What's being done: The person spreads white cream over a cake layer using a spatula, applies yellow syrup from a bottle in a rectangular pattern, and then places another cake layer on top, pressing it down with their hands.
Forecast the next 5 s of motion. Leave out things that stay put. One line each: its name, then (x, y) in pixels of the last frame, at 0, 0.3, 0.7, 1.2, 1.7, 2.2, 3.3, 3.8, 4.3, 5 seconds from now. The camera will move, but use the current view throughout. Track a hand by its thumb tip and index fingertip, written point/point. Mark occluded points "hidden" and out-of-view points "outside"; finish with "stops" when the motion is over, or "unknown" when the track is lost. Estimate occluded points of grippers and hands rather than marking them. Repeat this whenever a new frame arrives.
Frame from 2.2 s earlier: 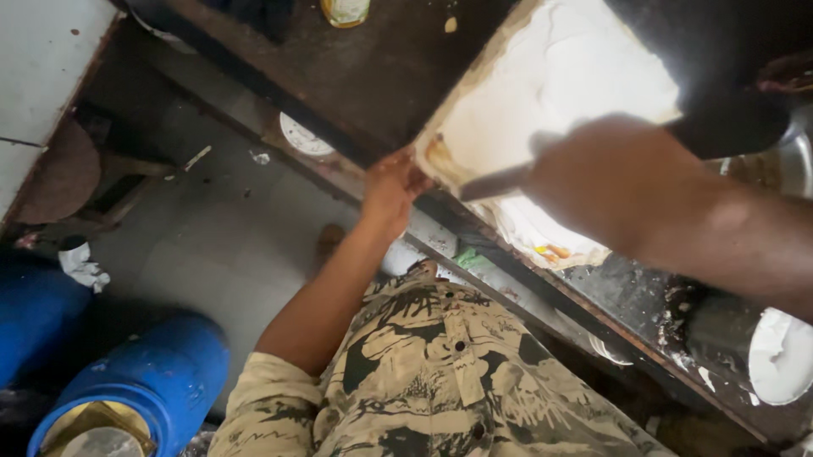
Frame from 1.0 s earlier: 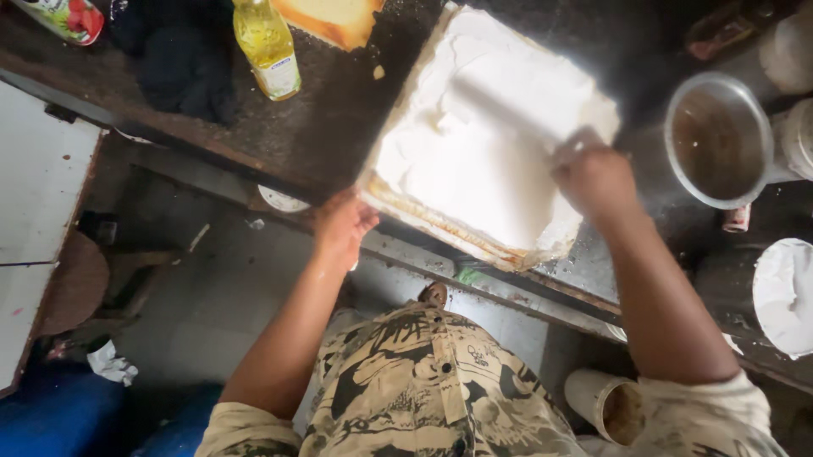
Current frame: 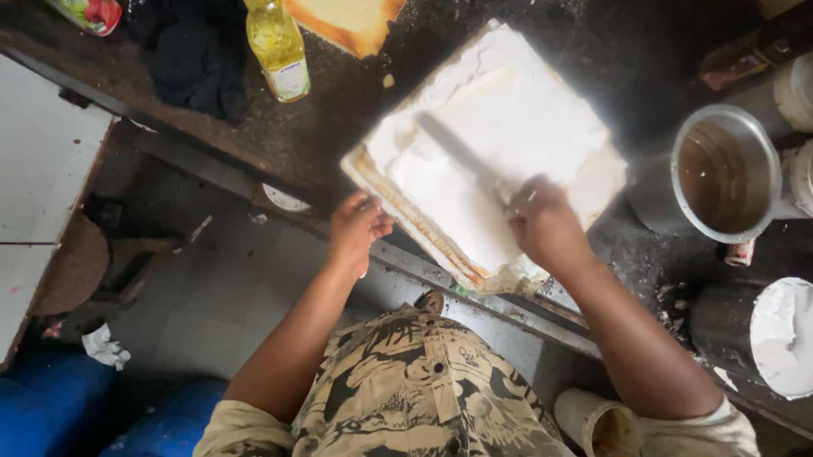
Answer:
metal icing spatula with black handle: (483, 171) (466, 198) (473, 186) (475, 173) (475, 205) (483, 187) (587, 112) (512, 218) (704, 212) (580, 174)
cream-covered cake on white board: (485, 155) (485, 156) (487, 153) (488, 156) (500, 153) (504, 152) (482, 164) (538, 154) stops
left hand: (377, 202)/(376, 194) (378, 202)/(379, 200) (380, 204)/(382, 203) (388, 214)/(390, 215) (405, 226)/(410, 231) (406, 229)/(411, 238) (372, 219)/(375, 218) (396, 227)/(388, 205) (535, 288)/(521, 288) (510, 284)/(506, 268)
right hand: (515, 216)/(516, 211) (501, 238)/(500, 231) (515, 211)/(519, 208) (506, 213)/(505, 207) (509, 245)/(507, 242) (517, 224)/(509, 212) (600, 169)/(604, 170) (553, 253)/(538, 230) (688, 223)/(695, 221) (542, 233)/(551, 205)

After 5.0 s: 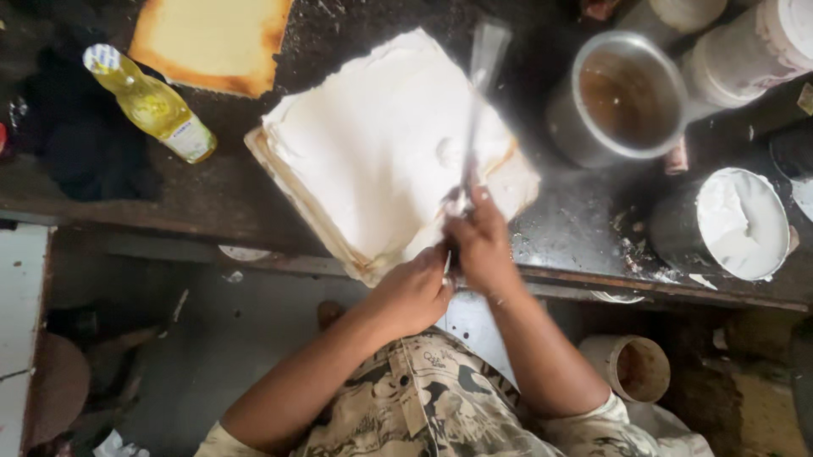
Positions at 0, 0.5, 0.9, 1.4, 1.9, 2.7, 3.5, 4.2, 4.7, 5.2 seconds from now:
metal icing spatula with black handle: (473, 152) (480, 171) (493, 189) (485, 181) (433, 219) (531, 158) (531, 210) (381, 182) (384, 175) (381, 171)
left hand: (439, 276)/(435, 261) (288, 253)/(324, 245) (300, 254)/(338, 252) (301, 257)/(339, 256) (309, 259)/(349, 261) (305, 262)/(335, 261) (425, 290)/(419, 294) (358, 286)/(366, 295) (365, 276)/(374, 286) (364, 270)/(373, 282)
right hand: (456, 219)/(456, 190) (507, 212)/(512, 206) (522, 228)/(523, 222) (517, 221)/(520, 212) (475, 254)/(473, 253) (548, 201)/(551, 198) (653, 144)/(654, 146) (489, 112)/(513, 83) (487, 120)/(493, 103) (509, 113)/(509, 104)

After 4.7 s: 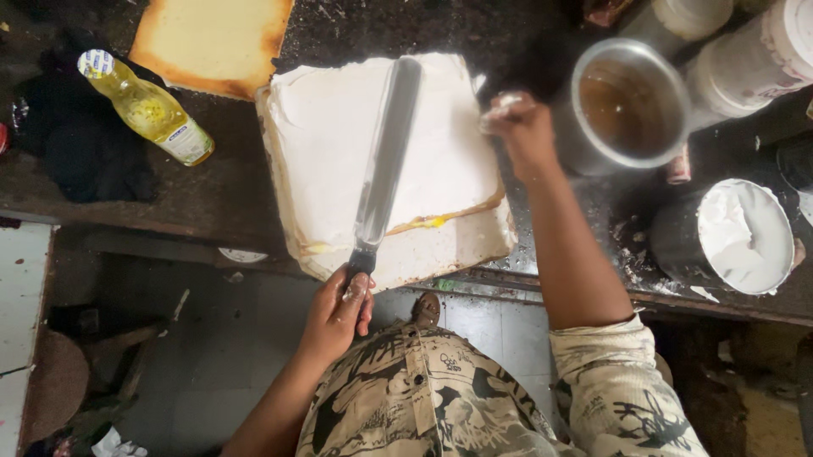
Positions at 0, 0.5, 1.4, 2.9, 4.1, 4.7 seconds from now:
metal icing spatula with black handle: (384, 178) (380, 174) (529, 183) (397, 169) (562, 195) (562, 195)
yellow syrup bottle: (150, 110) (150, 110) (150, 110) (150, 110) (139, 80) (466, 68)
left hand: (363, 279)/(371, 289) (362, 273)/(371, 285) (330, 255)/(313, 229) (367, 270)/(372, 278) (178, 63)/(85, 54) (414, 206)/(441, 149)
right hand: (488, 124)/(494, 108) (510, 118)/(511, 109) (534, 227)/(541, 212) (476, 169)/(489, 148) (597, 166)/(596, 158) (546, 109)/(510, 75)

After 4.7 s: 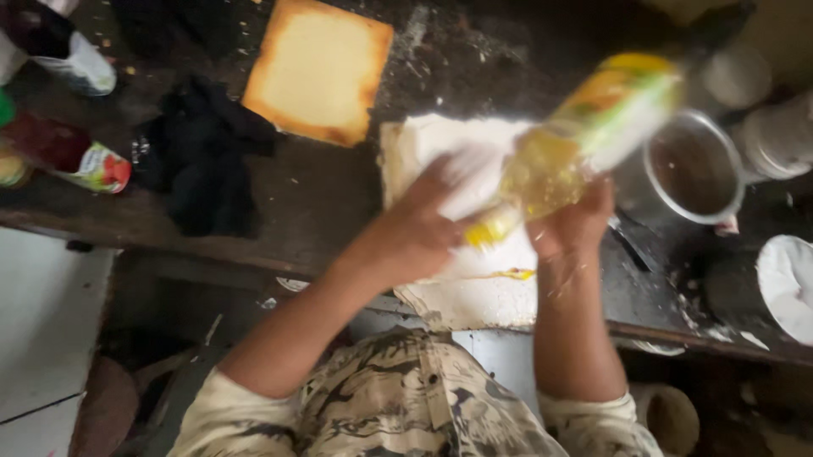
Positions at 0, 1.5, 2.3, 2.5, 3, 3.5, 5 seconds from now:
yellow syrup bottle: (578, 142) (581, 74) (561, 193) (515, 161) (513, 72) (615, 88) (593, 112)
left hand: (467, 239)/(504, 193) (360, 259)/(368, 249) (362, 252)/(364, 240) (358, 253)/(360, 241) (351, 256)/(355, 244) (357, 257)/(358, 243) (307, 200)/(306, 199)
right hand: (593, 165)/(559, 133) (559, 103)/(634, 69) (530, 241)/(553, 186) (489, 194)/(526, 130) (534, 50)/(587, 19) (597, 101)/(669, 47) (625, 92)/(610, 98)

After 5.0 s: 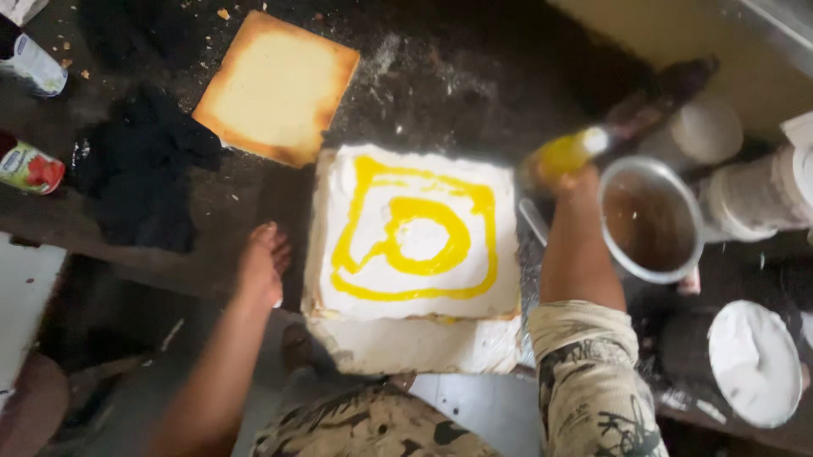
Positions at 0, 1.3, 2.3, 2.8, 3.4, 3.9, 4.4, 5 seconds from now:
cream-covered cake on white board: (417, 258) (417, 258) (458, 277) (473, 257) (412, 134) stops
golden sponge cake layer: (277, 89) (251, 58) (281, 114) (263, 153) (194, 152) (218, 145) (203, 138) (442, 259)
left hand: (268, 228)/(271, 225) (237, 98)/(251, 98) (210, 124)/(261, 109) (178, 159)/(229, 141) (124, 170)/(171, 154) (159, 156)/(210, 150) (273, 141)/(317, 150) (368, 187)/(401, 199)
right hand: (596, 138)/(583, 143) (257, 136)/(265, 121) (503, 385)/(501, 375) (581, 316)/(568, 315) (553, 195)/(564, 186) (281, 123)/(296, 99) (344, 143)/(353, 141) (529, 257)/(532, 236)

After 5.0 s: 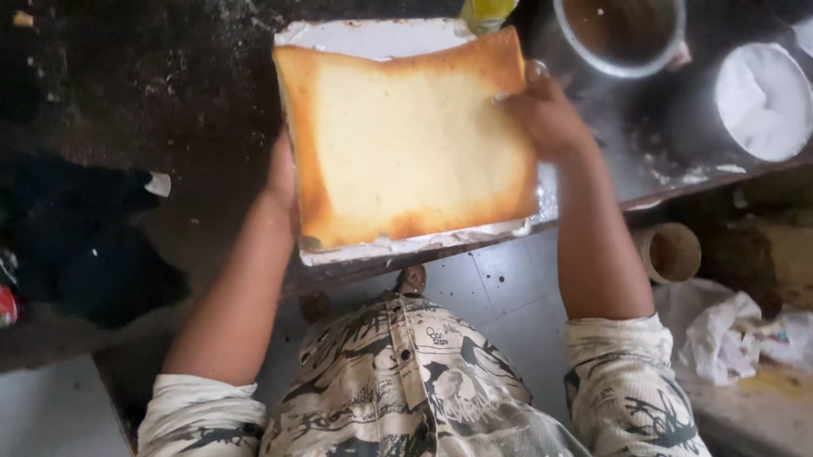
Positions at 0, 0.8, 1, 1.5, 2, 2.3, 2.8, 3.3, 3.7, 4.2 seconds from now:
cream-covered cake on white board: (394, 41) (394, 41) (394, 41) (394, 41) (394, 41) (394, 41) (394, 41) (394, 41) (394, 41) (309, 45)
golden sponge cake layer: (406, 142) (357, 135) (360, 124) (328, 135) (328, 135) (328, 135) (328, 135) (328, 135) (328, 135) (344, 149)
metal pot of brown liquid: (616, 28) (616, 28) (616, 28) (616, 28) (616, 28) (566, 14) (544, 74) (525, 129) (519, 125) (519, 125)
left hand: (298, 109)/(342, 105) (259, 150)/(271, 125) (269, 148)/(269, 122) (200, 143)/(213, 120) (191, 152)/(149, 137) (333, 164)/(283, 111) (368, 161)/(323, 116) (379, 153)/(328, 108) (390, 177)/(351, 119) (209, 58)/(233, 52)
right hand: (500, 98)/(496, 74) (365, 164)/(369, 103) (363, 157)/(367, 98) (519, 88)/(540, 59) (476, 125)/(492, 111) (528, 78)/(564, 44) (531, 142)/(532, 141) (519, 210)/(518, 204) (524, 114)/(516, 109) (526, 93)/(527, 94)

